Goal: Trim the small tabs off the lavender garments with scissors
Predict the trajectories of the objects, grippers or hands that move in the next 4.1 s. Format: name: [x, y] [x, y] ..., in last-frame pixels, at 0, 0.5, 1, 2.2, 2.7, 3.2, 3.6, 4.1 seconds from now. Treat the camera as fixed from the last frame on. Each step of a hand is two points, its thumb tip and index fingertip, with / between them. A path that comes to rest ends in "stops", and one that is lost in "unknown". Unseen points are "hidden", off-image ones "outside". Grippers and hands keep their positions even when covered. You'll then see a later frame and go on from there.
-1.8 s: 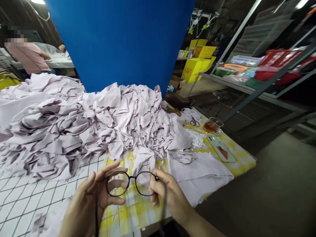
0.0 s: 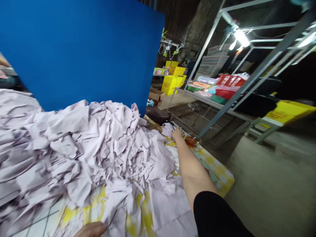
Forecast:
black-framed eyeglasses: [172, 124] [179, 132] stops
right hand: [173, 127]/[176, 126] [130, 193]/[128, 182] outside outside/[90, 212] outside/[68, 214] unknown

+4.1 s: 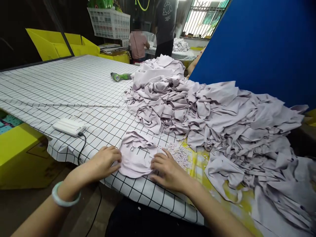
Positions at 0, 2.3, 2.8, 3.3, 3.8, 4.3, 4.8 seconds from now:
lavender camisole with thin straps: [136, 156] [143, 157] [129, 163] [124, 155] [107, 151] [104, 138] [128, 138]
left hand: [124, 161]/[122, 161] [130, 151]/[130, 141] [127, 145]/[127, 149] [111, 138]/[108, 141] [125, 132]/[127, 112] [79, 103]/[81, 102] [120, 123]/[123, 122]

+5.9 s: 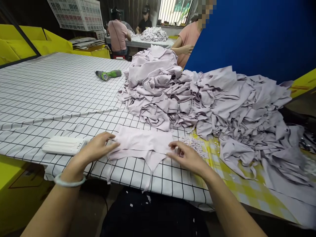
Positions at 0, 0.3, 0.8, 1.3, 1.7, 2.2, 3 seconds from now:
lavender camisole with thin straps: [143, 145] [146, 146] [148, 146] [144, 146] [144, 144] [142, 141] [137, 140]
left hand: [122, 141]/[118, 139] [124, 126]/[124, 129] [121, 140]/[124, 142] [118, 130]/[117, 132] [120, 130]/[120, 129] [155, 167]/[164, 167] [168, 164]/[170, 166]
right hand: [169, 151]/[169, 146] [169, 138]/[174, 141] [170, 136]/[173, 135] [169, 137]/[172, 133] [168, 135]/[170, 137] [160, 172]/[162, 178] [211, 150]/[203, 150]

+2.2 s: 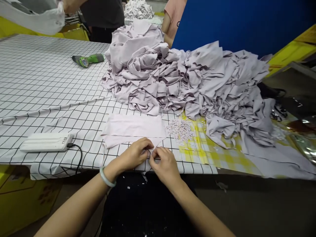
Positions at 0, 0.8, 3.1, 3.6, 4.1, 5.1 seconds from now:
left hand: [146, 152]/[154, 151] [158, 147]/[160, 148] unknown
right hand: [151, 156]/[154, 161] [195, 128]/[189, 129] unknown

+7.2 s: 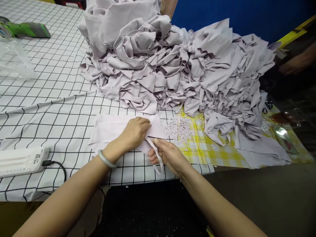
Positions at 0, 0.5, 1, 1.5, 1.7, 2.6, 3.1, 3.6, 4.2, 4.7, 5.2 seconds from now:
lavender camisole with thin straps: [123, 130] [126, 133] [131, 140] [128, 149] [129, 145] [118, 150] [128, 145] [130, 146] [129, 143] [128, 144] [127, 145]
left hand: [147, 129]/[150, 129] [148, 130]/[152, 122] [98, 188]/[92, 191] [100, 212]/[100, 215] [101, 183]/[109, 175] [103, 173]/[111, 169] [111, 150]/[113, 152] [111, 151]/[115, 153] [112, 151]/[117, 152] [112, 150]/[117, 152] [94, 141]/[96, 138]
right hand: [152, 140]/[149, 144] [163, 182]/[157, 174] [132, 175]/[123, 173] [104, 189]/[98, 188] [109, 189]/[99, 191] [125, 130]/[125, 130] [116, 150]/[117, 155] [112, 158]/[114, 164] [112, 153]/[114, 157] [116, 149]/[116, 153] [141, 181]/[138, 170]

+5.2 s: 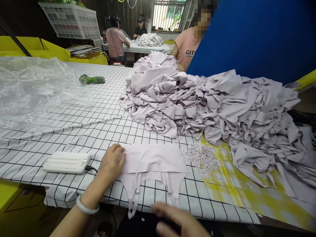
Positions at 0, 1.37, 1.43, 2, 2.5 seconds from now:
lavender camisole with thin straps: [151, 163] [84, 120] [88, 118] [97, 120] [92, 115]
left hand: [125, 153]/[125, 152] [54, 105]/[53, 103] [61, 104]/[59, 103] [86, 117]/[85, 112] [69, 137]/[64, 139]
right hand: [165, 202]/[161, 191] [108, 104]/[113, 102] [108, 104]/[112, 103] [107, 117]/[109, 111] [98, 125]/[98, 116]

